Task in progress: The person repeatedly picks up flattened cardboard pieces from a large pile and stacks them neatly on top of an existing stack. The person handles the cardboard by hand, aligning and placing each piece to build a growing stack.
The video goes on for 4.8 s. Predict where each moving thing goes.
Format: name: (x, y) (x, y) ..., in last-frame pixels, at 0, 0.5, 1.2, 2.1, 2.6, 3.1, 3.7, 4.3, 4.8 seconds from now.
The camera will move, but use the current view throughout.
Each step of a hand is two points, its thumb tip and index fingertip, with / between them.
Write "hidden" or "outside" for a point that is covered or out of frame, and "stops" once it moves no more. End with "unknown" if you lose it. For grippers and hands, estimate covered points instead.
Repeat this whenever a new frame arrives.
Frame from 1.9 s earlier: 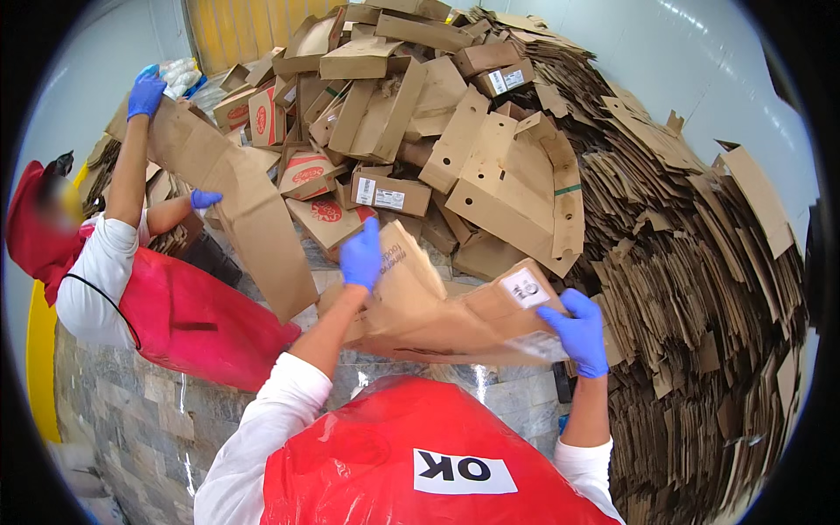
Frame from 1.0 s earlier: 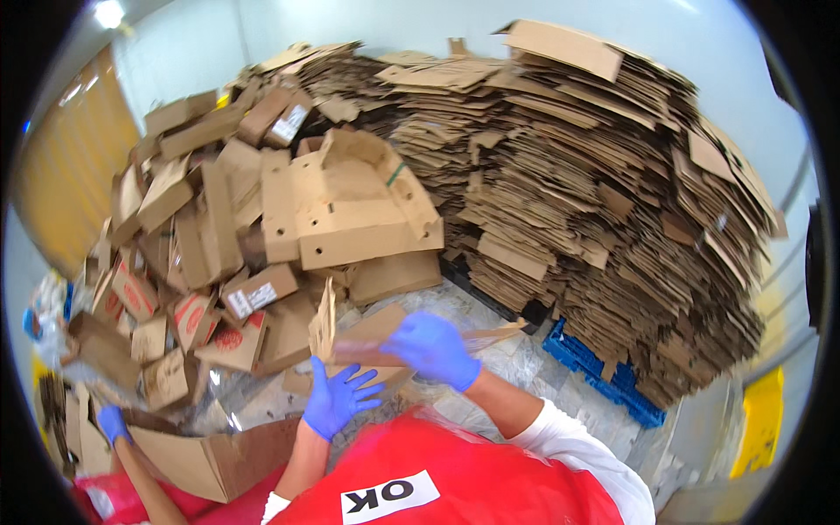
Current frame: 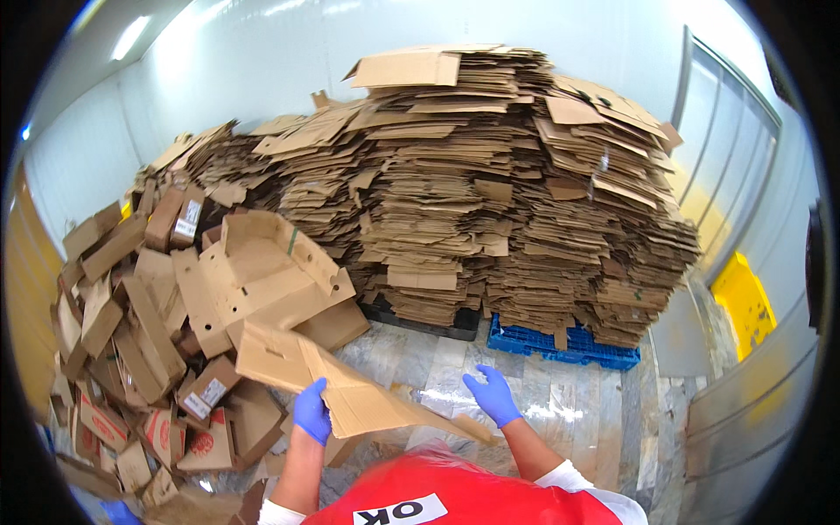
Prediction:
plain flattened cardboard sheets with handle slots: (354, 391) (280, 350) (287, 389) (215, 324) (211, 208) (314, 117) (320, 120) (319, 128) (314, 124)
left hand: (322, 380)/(328, 371) (244, 377)/(253, 369) (235, 418)/(240, 414) (180, 354)/(176, 350) (177, 248)/(179, 246) (244, 243)/(240, 253) (279, 267)/(271, 274) (267, 258)/(259, 262) (271, 257)/(263, 263)
right hand: (464, 376)/(476, 364) (417, 347)/(398, 363) (369, 341)/(358, 332) (281, 273)/(277, 278) (281, 162)/(278, 164) (341, 119)/(343, 120) (337, 131)/(339, 132) (339, 133)/(341, 134) (331, 114)/(332, 113)

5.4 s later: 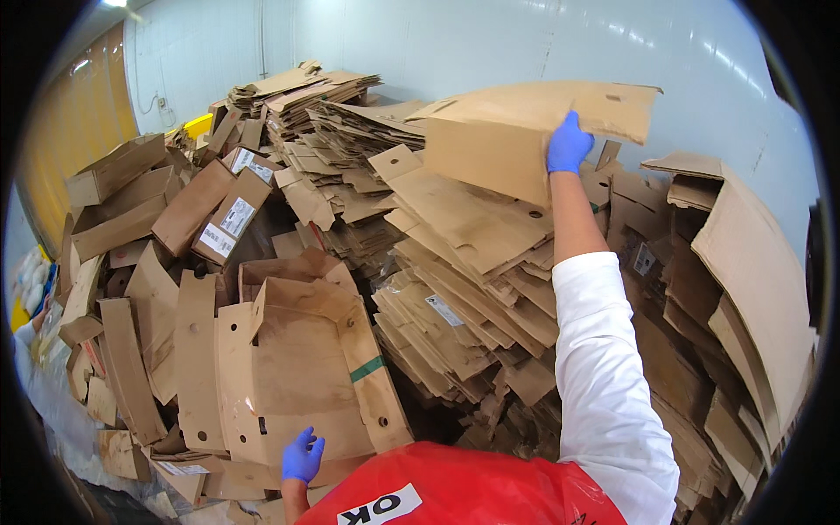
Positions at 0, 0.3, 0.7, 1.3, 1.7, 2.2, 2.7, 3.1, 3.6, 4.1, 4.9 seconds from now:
plain flattened cardboard sheets with handle slots: (525, 129) (529, 164) (530, 170) (486, 140) (375, 157) (212, 338) (236, 358) (217, 348) stops
stained flattened cardboard with green tape: (479, 210) (479, 210) (479, 210) (479, 210) (479, 210) (479, 210) (479, 210) (479, 211) (460, 221) (430, 249) (408, 261)
left hand: (322, 442)/(309, 429) (320, 448)/(307, 437) (318, 450)/(305, 440) (333, 393)/(322, 377) (292, 398)/(295, 371) (235, 442)/(240, 435) (291, 458)/(314, 468) (313, 433)/(330, 435) (345, 339)/(378, 343) (328, 308)/(340, 305) (283, 337)/(294, 330)
right hand: (571, 116)/(566, 119) (557, 203)/(556, 204) (552, 203)/(556, 205) (511, 97)/(508, 93) (424, 75)/(408, 66) (336, 342)/(339, 347) (531, 237)/(555, 237) (532, 248)/(537, 247) (490, 262)/(486, 259) (460, 346)/(452, 350) (551, 207)/(546, 204)

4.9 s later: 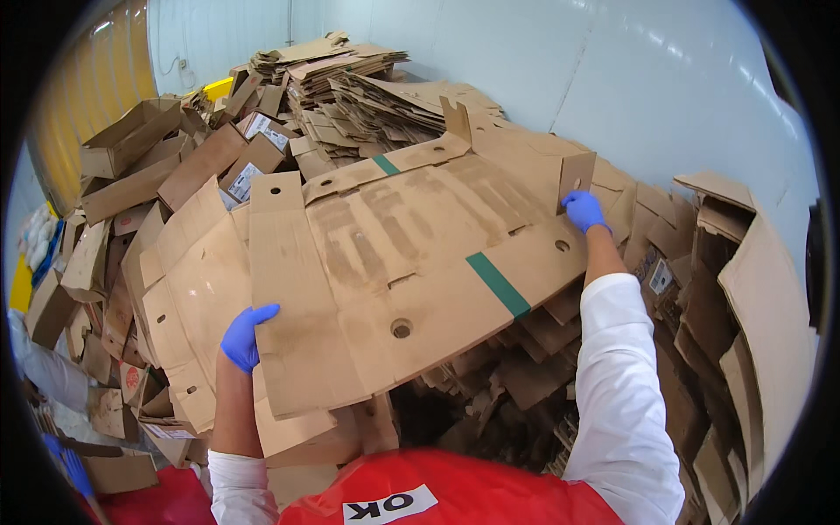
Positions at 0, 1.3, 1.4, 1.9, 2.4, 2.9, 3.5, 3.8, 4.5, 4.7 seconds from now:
stained flattened cardboard with green tape: (413, 243) (357, 241) (368, 244) (393, 258) (386, 250) (392, 234) (369, 236) (369, 234) (375, 228) (382, 225)
left hand: (275, 309)/(288, 302) (280, 308)/(297, 308) (283, 307)/(299, 306) (285, 305)/(299, 305) (280, 305)/(299, 303) (277, 306)/(293, 307) (284, 311)/(301, 309) (281, 317)/(294, 314) (285, 328)/(296, 321) (283, 334)/(294, 326)
right hand: (572, 203)/(567, 199) (650, 164)/(638, 163) (664, 160)/(655, 163) (632, 170)/(626, 150) (594, 180)/(604, 194) (571, 166)/(580, 175) (571, 193)/(580, 188) (550, 189)/(559, 177) (522, 170)/(533, 163) (480, 159)/(484, 144)

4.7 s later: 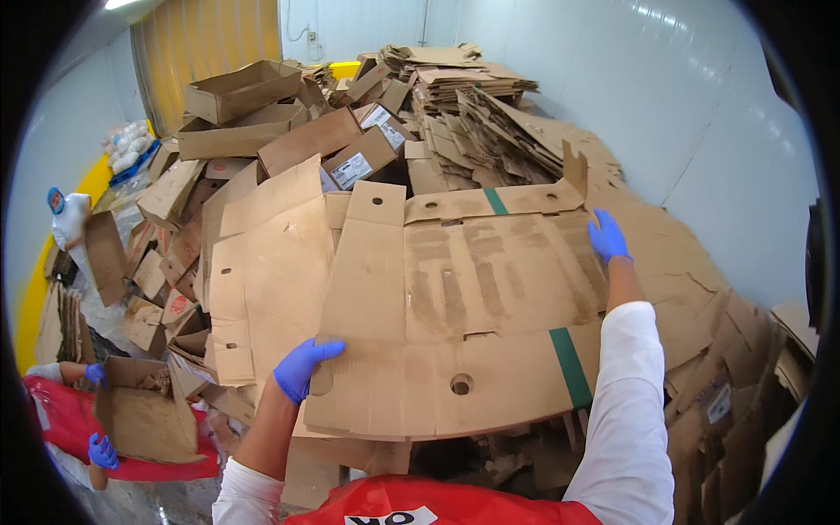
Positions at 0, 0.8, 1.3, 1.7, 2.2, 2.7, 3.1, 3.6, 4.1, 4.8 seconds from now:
stained flattened cardboard with green tape: (479, 282) (463, 295) (468, 280) (498, 273) (506, 282) (530, 250) (576, 251) (626, 256) (634, 254) (631, 265)
left hand: (340, 347)/(354, 341) (329, 352)/(338, 347) (324, 323)/(335, 316) (329, 306)/(349, 300) (345, 326)/(365, 319) (392, 292)/(408, 287) (513, 318)/(520, 302) (600, 317)/(600, 311) (597, 298)/(597, 297) (617, 321)/(617, 327)
right hand: (591, 224)/(598, 209) (575, 215)/(592, 208) (602, 247)/(607, 260) (628, 336)/(661, 339) (599, 353)/(598, 346) (648, 319)/(644, 313) (714, 278)/(706, 272) (749, 270)/(741, 271) (695, 309)/(699, 308) (711, 327)/(712, 331)

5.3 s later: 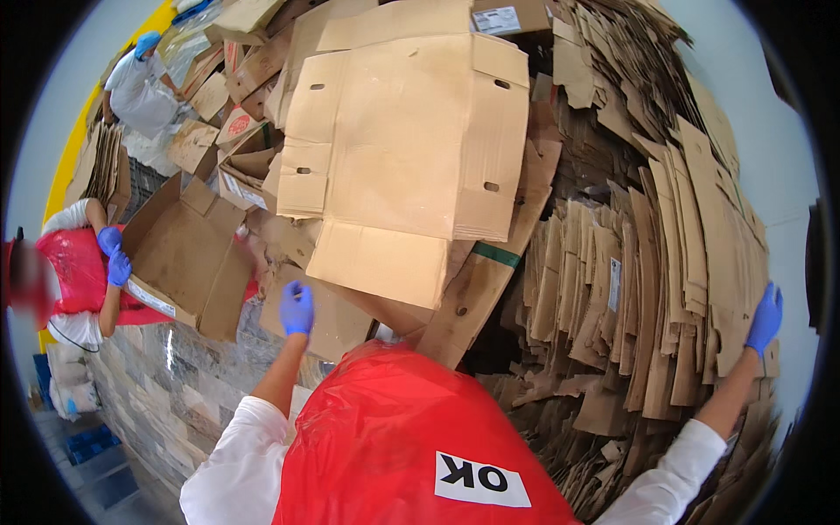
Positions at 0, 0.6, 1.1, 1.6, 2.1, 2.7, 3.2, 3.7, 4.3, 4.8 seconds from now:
plain flattened cardboard sheets with handle slots: (398, 144) (384, 144) (622, 68) (798, 207) (753, 294) (733, 261) (737, 244) (744, 271) stops
cardboard tray box with green tape: (453, 289) (453, 289) (453, 289) (453, 289) (453, 289) (453, 289) (453, 289) (418, 218) (409, 210) (418, 237)
left hand: (313, 285)/(306, 282) (339, 261)/(357, 267) (446, 234)/(461, 229) (721, 205)/(715, 209) (706, 275)/(700, 283) (537, 318)/(528, 322) (340, 293)/(337, 300) (385, 291)/(383, 297) (392, 358)/(388, 307) (326, 309)/(334, 297)
right hand: (763, 291)/(769, 287) (504, 204)/(501, 208) (723, 261)/(718, 247) (781, 346)/(781, 342) (740, 369)/(741, 367) (740, 367)/(735, 364) (752, 364)/(748, 364) (463, 359)/(487, 351) (405, 331)/(403, 338) (387, 322)/(385, 325)

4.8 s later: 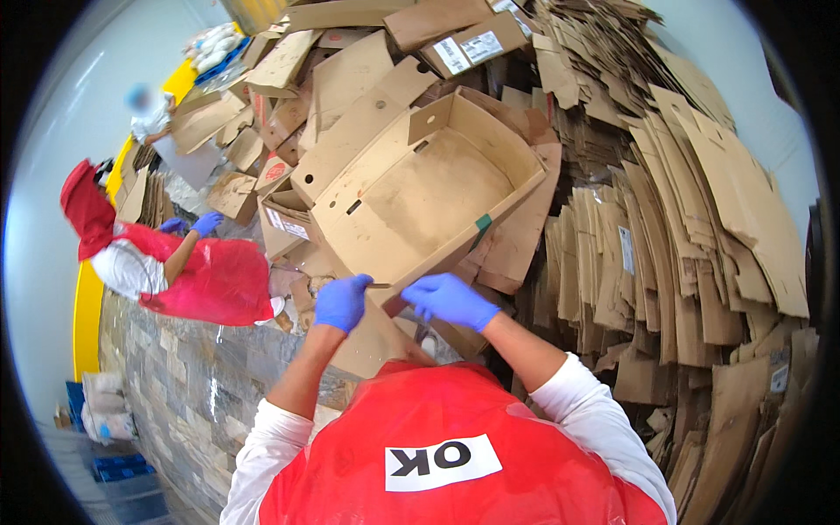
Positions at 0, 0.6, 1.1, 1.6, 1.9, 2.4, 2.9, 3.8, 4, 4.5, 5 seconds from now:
cardboard tray box with green tape: (427, 203) (395, 203) (404, 230) (406, 232) (402, 245) (404, 236) (415, 236) (385, 212) (378, 213) (437, 228) (431, 246)
left hand: (361, 292)/(368, 283) (289, 290)/(296, 277) (408, 281)/(408, 281) (458, 285)/(471, 283) (464, 293)/(473, 300) (471, 291)/(483, 295) (451, 259)/(455, 247) (297, 204)/(273, 214) (309, 173)/(278, 186) (446, 297)/(432, 282) (439, 221)/(424, 211)
right hand: (412, 292)/(412, 299) (479, 231)/(479, 202) (441, 303)/(439, 288) (427, 316)/(425, 300) (483, 223)/(493, 200) (477, 235)/(480, 219) (483, 217)/(489, 203) (563, 172)/(565, 149) (547, 193)/(563, 162) (496, 294)/(498, 255) (513, 247)/(506, 268)

